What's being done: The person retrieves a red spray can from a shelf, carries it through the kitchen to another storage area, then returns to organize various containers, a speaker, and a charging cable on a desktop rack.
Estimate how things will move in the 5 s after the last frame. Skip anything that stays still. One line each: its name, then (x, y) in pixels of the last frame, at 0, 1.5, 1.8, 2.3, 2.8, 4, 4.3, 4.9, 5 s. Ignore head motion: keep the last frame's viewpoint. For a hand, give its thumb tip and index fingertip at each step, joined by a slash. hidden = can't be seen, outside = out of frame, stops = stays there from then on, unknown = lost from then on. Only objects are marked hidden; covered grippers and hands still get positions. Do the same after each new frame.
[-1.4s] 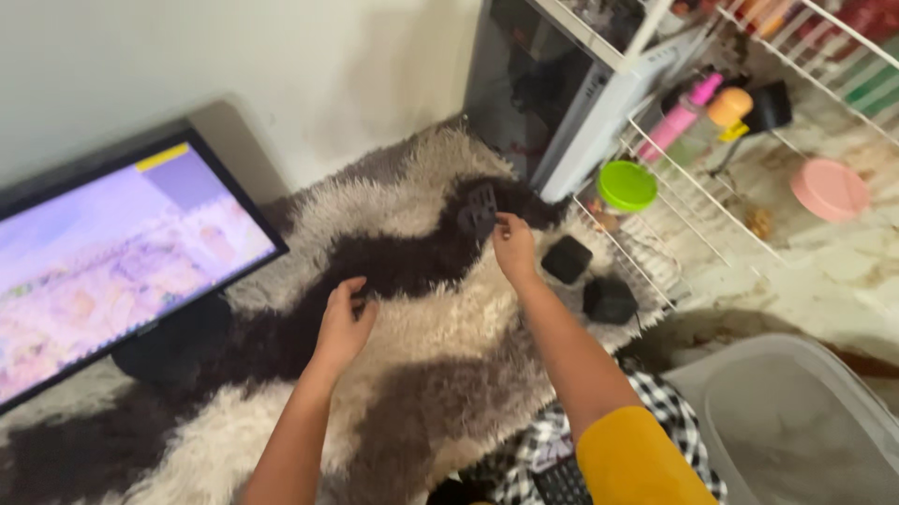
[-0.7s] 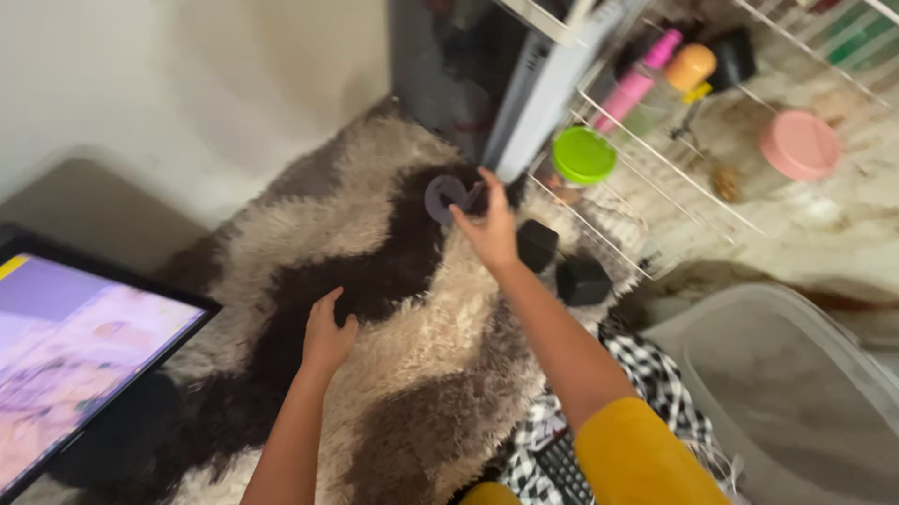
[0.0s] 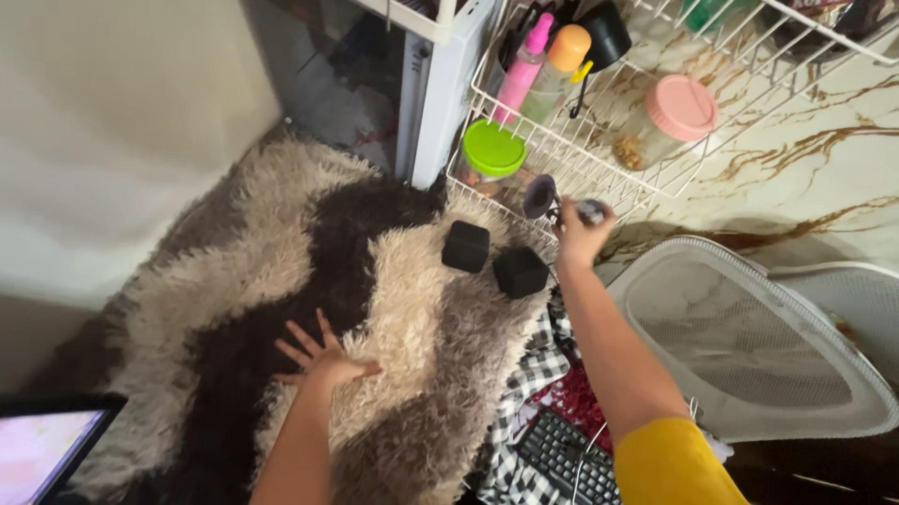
dark purple phone stand: (553, 202) (535, 189) (555, 184) (629, 115) (397, 250) stops
clear jar with green lid: (489, 159) (489, 159) (489, 159) (489, 159) (489, 159) (522, 217) (448, 319) (447, 364) (451, 360)
left hand: (384, 367)/(314, 310) (384, 361)/(314, 310) (386, 362)/(315, 309) (385, 360)/(315, 308) (386, 362)/(315, 309) (377, 348)/(313, 304) (378, 298)/(407, 299) (403, 353)/(422, 322) (402, 357)/(413, 316)
right hand: (567, 201)/(592, 204) (555, 181)/(568, 178) (561, 189)/(564, 186) (657, 154)/(657, 146) (413, 253)/(412, 245) (529, 253)/(534, 214) (484, 378)/(496, 314) (455, 432)/(488, 337) (463, 407)/(494, 313)

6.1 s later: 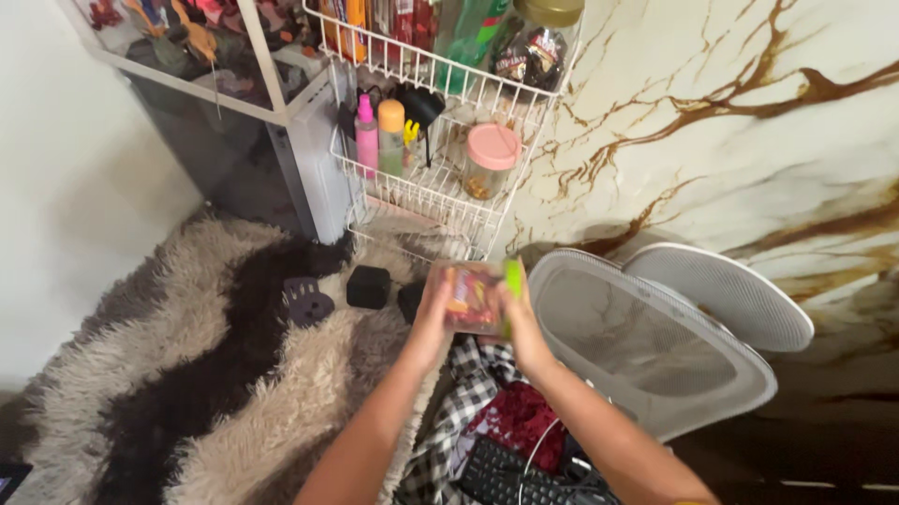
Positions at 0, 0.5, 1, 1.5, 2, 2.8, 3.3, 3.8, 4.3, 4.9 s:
clear jar with green lid: (478, 299) (478, 269) (487, 256) (465, 257) (454, 270) (441, 282) (445, 284) (434, 291) (463, 272) (478, 237)
left hand: (438, 277)/(464, 278) (438, 247)/(476, 250) (444, 225)/(487, 238) (430, 241)/(449, 224) (418, 250)/(441, 235) (400, 255)/(422, 246) (404, 266)/(441, 267) (392, 263)/(440, 267) (436, 286)/(406, 239) (423, 231)/(457, 224)
right hand: (483, 308)/(501, 266) (479, 300)/(515, 231) (498, 287)/(526, 224) (535, 265)/(528, 208) (506, 231)/(498, 215) (498, 228)/(479, 233) (486, 221)/(466, 233) (473, 247)/(478, 203) (506, 223)/(465, 237) (484, 267)/(515, 211)

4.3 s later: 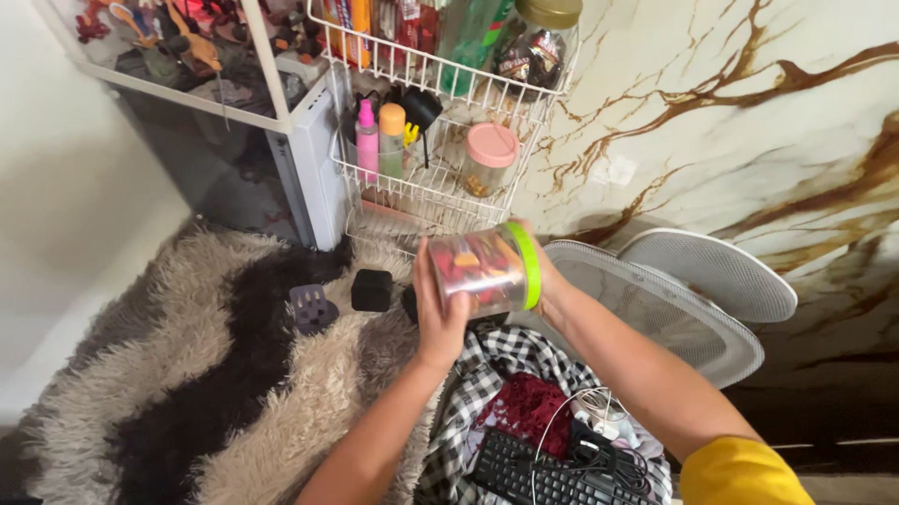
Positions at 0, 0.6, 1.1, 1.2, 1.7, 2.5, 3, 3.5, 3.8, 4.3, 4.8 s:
clear jar with green lid: (483, 271) (495, 237) (548, 223) (550, 223) (504, 192) (501, 227) (494, 275) (483, 294) (461, 297) (496, 310) (559, 326)
clear jar with pink lid: (489, 159) (489, 159) (493, 154) (492, 153) (440, 144) (438, 154) stops
left hand: (460, 286)/(424, 242) (438, 234)/(467, 226) (509, 182)/(487, 135) (509, 178)/(482, 138) (457, 162)/(423, 142) (462, 208)/(454, 166) (489, 323)/(448, 200) (487, 318)/(431, 224) (469, 313)/(416, 246) (505, 322)/(466, 267) (568, 336)/(537, 282)
right hand: (516, 222)/(476, 238) (503, 265)/(527, 209) (581, 234)/(583, 208) (574, 239)/(589, 205) (489, 235)/(515, 180) (541, 230)/(535, 185) (552, 281)/(529, 223) (539, 264)/(519, 224) (584, 277)/(580, 287) (542, 403)/(543, 399) (607, 388)/(595, 379)

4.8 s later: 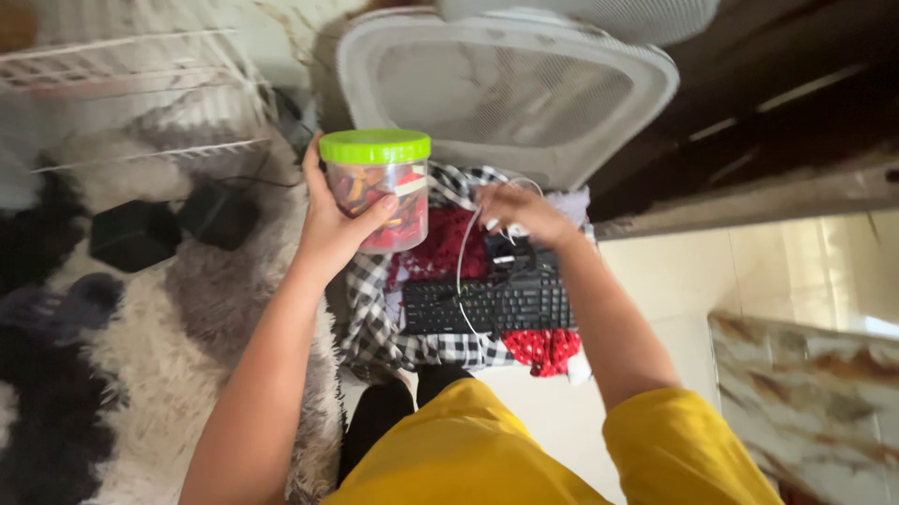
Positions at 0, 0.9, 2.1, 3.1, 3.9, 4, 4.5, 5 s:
clear jar with green lid: (378, 189) (409, 193) (399, 236) (293, 484) outside outside (303, 503) (299, 441)
crumpled white wipe: hidden (517, 220) (553, 177) (307, 454) (366, 288) (359, 350) outside (152, 405)
left hand: (391, 202)/(320, 134) (422, 204)/(361, 141) (410, 253)/(342, 178) outside/(177, 384) outside/(48, 454) outside/(45, 449) outside/(179, 380) (372, 450)/(170, 384)
right hand: (492, 207)/(480, 196) (543, 227)/(541, 216) (566, 193)/(574, 175) (365, 488)/(316, 451) (426, 346)/(400, 284) (435, 375)/(413, 315) outside (203, 463)/(163, 385)

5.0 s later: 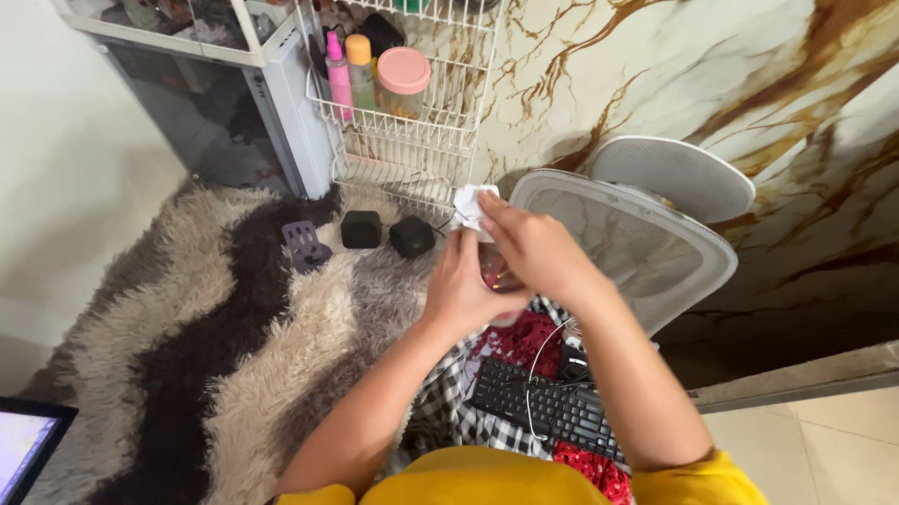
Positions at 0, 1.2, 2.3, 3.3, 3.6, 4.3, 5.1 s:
clear jar with green lid: (499, 274) (506, 237) (482, 265) (478, 189) (481, 185) (445, 80) (453, 80)
crumpled white wipe: (473, 208) hidden hidden (543, 309) stops
left hand: (528, 301)/(473, 212) (516, 290)/(480, 179) (483, 297)/(464, 204) (476, 230)/(457, 146) (481, 232)/(464, 149) (472, 111)/(415, 70) (471, 104)/(428, 63)
right hand: (491, 227)/(486, 199) (519, 267)/(509, 180) (527, 303)/(486, 205) (509, 228)/(468, 142) (486, 192)/(485, 151) (481, 161)/(494, 107) (490, 177)/(489, 142)

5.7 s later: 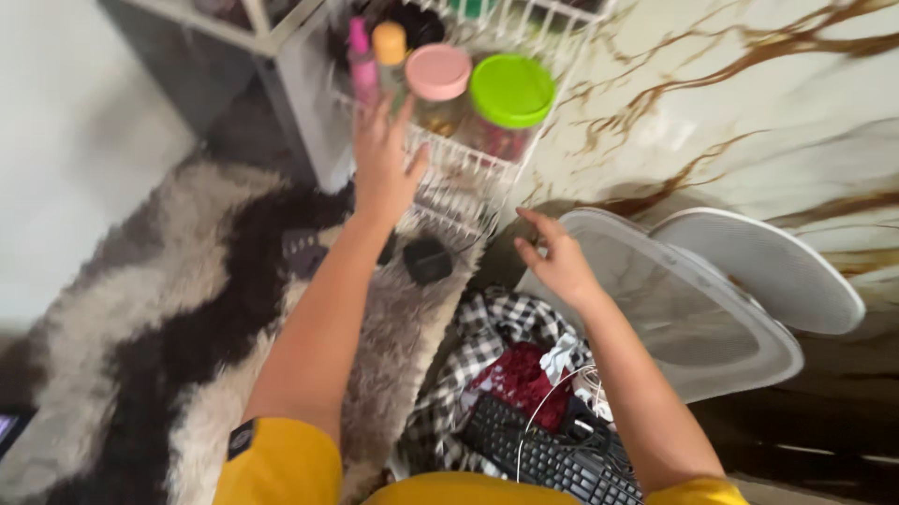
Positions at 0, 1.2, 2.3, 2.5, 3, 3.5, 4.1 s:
black cube speaker: (427, 260) (409, 248) (450, 261) (445, 265) (441, 273) (420, 254) (436, 231)
left hand: (428, 150)/(406, 97) (347, 321)/(280, 287) (433, 258)/(443, 246) (413, 250)/(449, 260) (409, 247)/(445, 273) (411, 249)/(434, 246) (422, 266)/(435, 262)
right hand: (518, 243)/(521, 210) (399, 272)/(423, 232) (452, 283)/(464, 229) (457, 303)/(455, 222) (457, 303)/(441, 211) (435, 273)/(426, 233) (461, 264)/(461, 206)

